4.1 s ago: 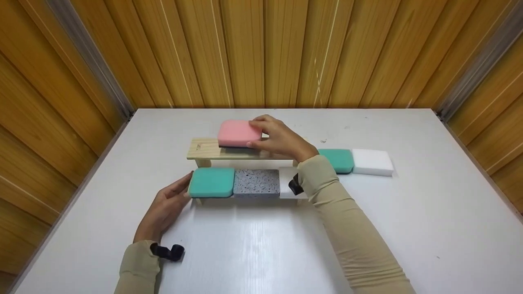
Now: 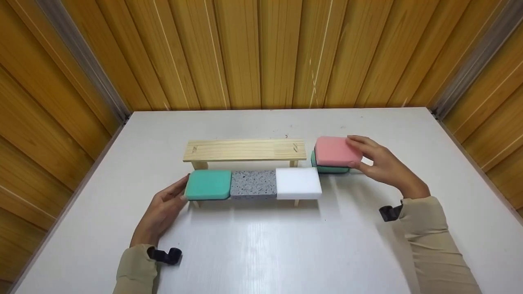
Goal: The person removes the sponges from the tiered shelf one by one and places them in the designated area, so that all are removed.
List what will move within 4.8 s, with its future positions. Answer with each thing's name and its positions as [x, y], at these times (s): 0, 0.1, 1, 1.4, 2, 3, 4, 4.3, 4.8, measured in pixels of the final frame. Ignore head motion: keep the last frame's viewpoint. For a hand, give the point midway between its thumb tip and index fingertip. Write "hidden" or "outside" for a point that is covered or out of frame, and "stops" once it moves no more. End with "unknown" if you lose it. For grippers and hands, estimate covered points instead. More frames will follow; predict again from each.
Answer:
pink sponge: hidden [338, 153] [343, 165] [340, 171] [338, 175] [338, 178] stops

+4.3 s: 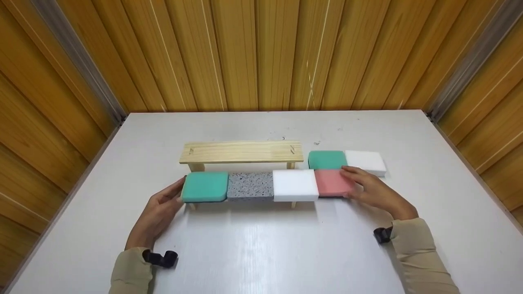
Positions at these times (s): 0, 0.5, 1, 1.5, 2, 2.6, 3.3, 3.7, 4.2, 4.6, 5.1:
right hand: [348, 185] [348, 186] [348, 185] [345, 183] [340, 182] [327, 186] [318, 186] [312, 187] [306, 188] stops

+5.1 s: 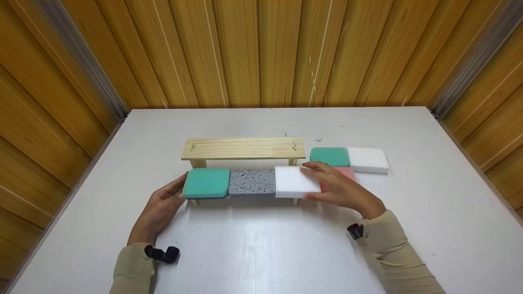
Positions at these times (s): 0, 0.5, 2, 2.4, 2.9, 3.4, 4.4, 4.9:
white sponge: [297, 181] [298, 182] [314, 178] [320, 177] [329, 177] [336, 176] [352, 177] [358, 177]
right hand: [307, 186] [308, 186] [325, 182] [332, 181] [339, 180] [345, 181] [363, 181] [370, 182]

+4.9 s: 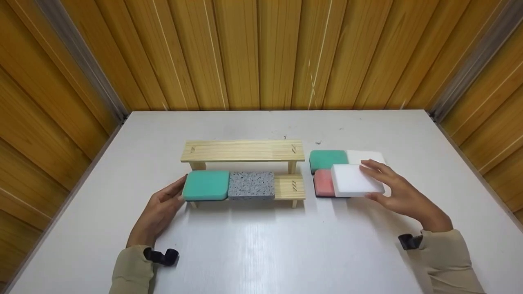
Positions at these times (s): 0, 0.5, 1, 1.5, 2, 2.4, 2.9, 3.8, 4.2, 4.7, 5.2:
white sponge: [357, 180] [363, 180] [368, 180] [372, 181] [374, 182] [376, 180] [379, 181] [381, 182] [380, 184] stops
right hand: [369, 185] [372, 185] [377, 186] [380, 187] [382, 187] [386, 185] [388, 186] [390, 187] [390, 188] [389, 189] [386, 191]

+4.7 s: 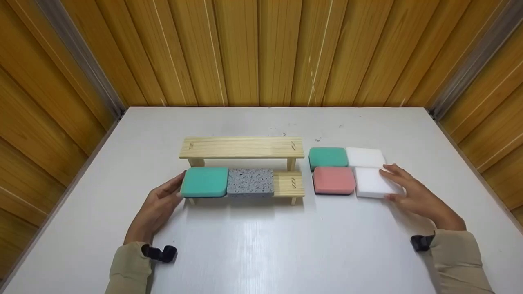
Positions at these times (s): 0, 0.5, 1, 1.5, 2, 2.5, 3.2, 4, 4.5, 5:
right hand: [388, 186] [386, 189] [385, 188] [385, 189] [385, 188] [386, 183] [379, 177] [359, 172] [343, 168] [327, 167]

